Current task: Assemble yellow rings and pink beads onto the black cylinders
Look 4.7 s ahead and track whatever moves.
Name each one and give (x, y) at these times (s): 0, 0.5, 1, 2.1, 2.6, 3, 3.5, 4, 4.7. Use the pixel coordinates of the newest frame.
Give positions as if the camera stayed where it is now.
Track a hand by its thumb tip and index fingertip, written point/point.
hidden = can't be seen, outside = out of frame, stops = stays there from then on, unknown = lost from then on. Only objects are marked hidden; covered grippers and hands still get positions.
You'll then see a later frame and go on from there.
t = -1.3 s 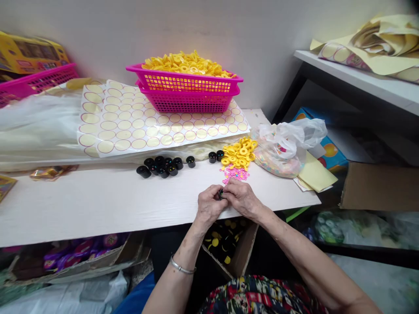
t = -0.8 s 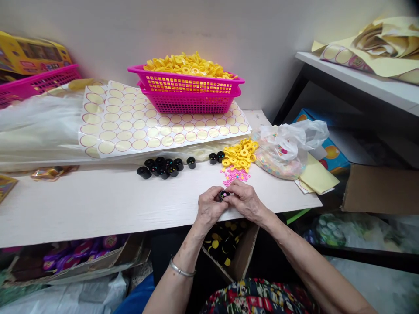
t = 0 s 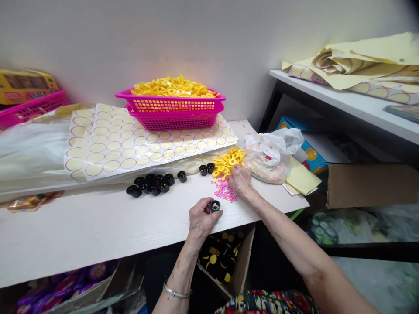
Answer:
yellow ring with tab: hidden hidden (233, 167) (216, 205) (215, 205) (218, 204) (217, 204) (217, 206) (215, 208)
left hand: (219, 211)/(216, 203) (222, 211)/(212, 196) (211, 202)/(209, 198) (206, 204)/(204, 203) (214, 201)/(216, 202) (215, 201)/(216, 201) (215, 201)/(216, 200) (215, 199)/(217, 201) (216, 199)/(216, 205)
right hand: (229, 176)/(230, 175) (234, 175)/(232, 176) (235, 170)/(233, 170) (215, 211)/(216, 206) (214, 211)/(216, 208) (215, 210)/(217, 207) (214, 211)/(215, 205) (217, 199)/(215, 205) (216, 203)/(215, 205)

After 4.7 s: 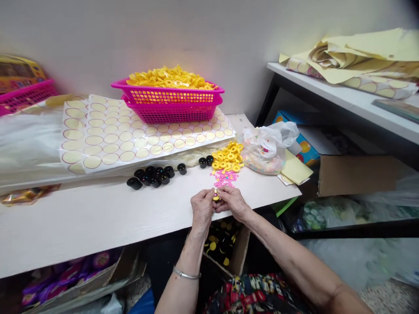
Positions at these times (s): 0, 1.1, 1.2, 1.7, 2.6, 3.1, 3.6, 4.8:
black plastic cylinder: (216, 200) (222, 204) (232, 212) (257, 232) (230, 243) (231, 241) hidden hidden
yellow ring with tab: (216, 197) (225, 203) (235, 210) (260, 231) (232, 241) (233, 239) hidden hidden
black plastic cylinder: (182, 168) (182, 168) (182, 168) (182, 168) (182, 168) (182, 168) (183, 170) (215, 195)
left hand: (217, 189)/(217, 195) (232, 208)/(229, 202) (237, 213)/(238, 209) (264, 234)/(264, 229) (232, 240)/(235, 242) (232, 242)/(237, 241) (185, 177)/(181, 172) (220, 199)/(216, 191)
right hand: (217, 193)/(215, 195) (237, 206)/(236, 208) (242, 213)/(239, 206) (263, 246)/(247, 217) (232, 255)/(220, 238) (230, 253)/(219, 238) unknown

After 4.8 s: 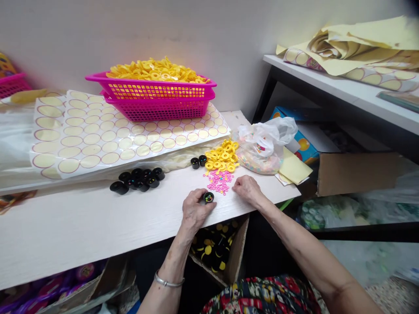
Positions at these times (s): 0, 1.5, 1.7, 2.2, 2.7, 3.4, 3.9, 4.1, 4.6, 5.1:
yellow ring with tab: hidden hidden hidden (218, 158) (217, 202) (208, 197) (210, 196) (210, 196) (211, 199) (210, 199)
left hand: (213, 202)/(209, 194) (212, 202)/(213, 195) (213, 202)/(211, 196) (216, 203)/(209, 191) (216, 197)/(216, 199) (200, 197)/(201, 200) (208, 192)/(209, 193) stops
right hand: (236, 188)/(236, 190) (210, 198)/(206, 201) (211, 183)/(210, 184) (216, 160)/(215, 162) (216, 201)/(216, 196) (210, 203)/(209, 204) (210, 201)/(208, 203) (207, 201)/(207, 202) (209, 191)/(207, 197) (210, 192)/(209, 194)

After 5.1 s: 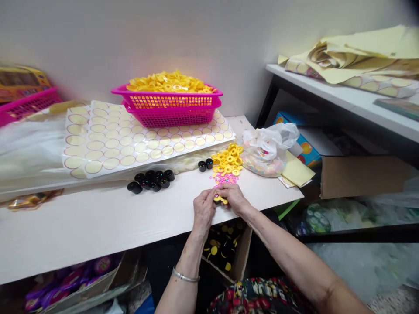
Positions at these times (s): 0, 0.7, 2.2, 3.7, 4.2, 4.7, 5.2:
black plastic cylinder: (217, 201) (227, 215) hidden hidden hidden hidden hidden
yellow ring with tab: (217, 198) (228, 212) hidden hidden hidden hidden hidden
black plastic cylinder: (202, 166) (202, 166) (201, 163) (211, 194) (212, 195) (213, 193) (214, 192)
left hand: (218, 190)/(218, 191) (237, 219)/(236, 210) (205, 166)/(198, 158) (217, 197)/(218, 192) (216, 197)/(217, 193) (216, 198)/(215, 191) (217, 199)/(213, 188)
right hand: (217, 191)/(216, 193) (243, 219)/(226, 204) (229, 244)/(221, 238) (217, 190)/(216, 194) (216, 192)/(213, 196) (238, 173)/(236, 172) (236, 174)/(234, 176)

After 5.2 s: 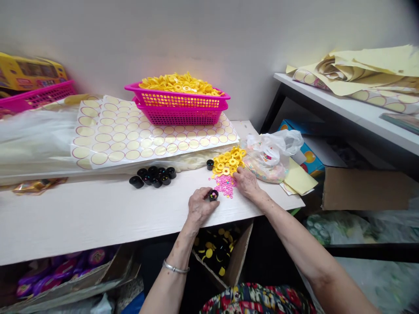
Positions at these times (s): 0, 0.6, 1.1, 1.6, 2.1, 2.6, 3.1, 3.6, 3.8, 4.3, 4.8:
black plastic cylinder: (213, 194) (214, 197) (214, 197) (213, 198) (213, 198) (214, 199) (213, 196) (214, 197) (212, 197) (223, 220) (242, 249)
yellow ring with tab: (236, 171) (236, 182) (221, 212) (214, 194) (214, 192) (216, 196) (215, 193) (215, 194) (213, 193) (223, 217) (243, 247)
left hand: (216, 202)/(213, 190) (215, 192)/(214, 189) (220, 211)/(220, 212) (205, 194)/(205, 195) (213, 189)/(214, 193) (214, 189)/(214, 192) (213, 191)/(214, 193) (217, 187)/(213, 193) (212, 191)/(214, 196) (231, 226)/(228, 215) (250, 249)/(251, 245)
right hand: (236, 179)/(234, 181) (239, 177)/(238, 182) (219, 218)/(215, 214) (213, 199)/(213, 199) (212, 194)/(212, 199) (213, 188)/(212, 194) (210, 196)/(211, 196) (211, 198)/(212, 195) (211, 199)/(212, 197) (238, 234)/(229, 211) (245, 264)/(227, 233)

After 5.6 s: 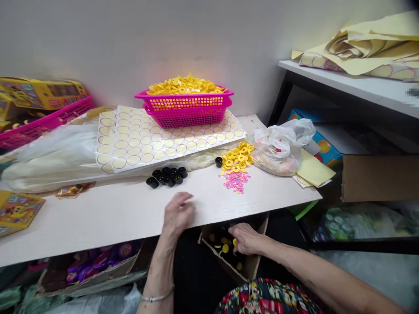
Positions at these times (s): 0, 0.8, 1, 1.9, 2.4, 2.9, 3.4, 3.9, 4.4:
black plastic cylinder: hidden (167, 181) (176, 189) (219, 193) stops
left hand: (192, 209)/(193, 199) (175, 181)/(170, 184) (183, 191)/(178, 190) (224, 199)/(220, 191) (224, 200)/(221, 193) stops

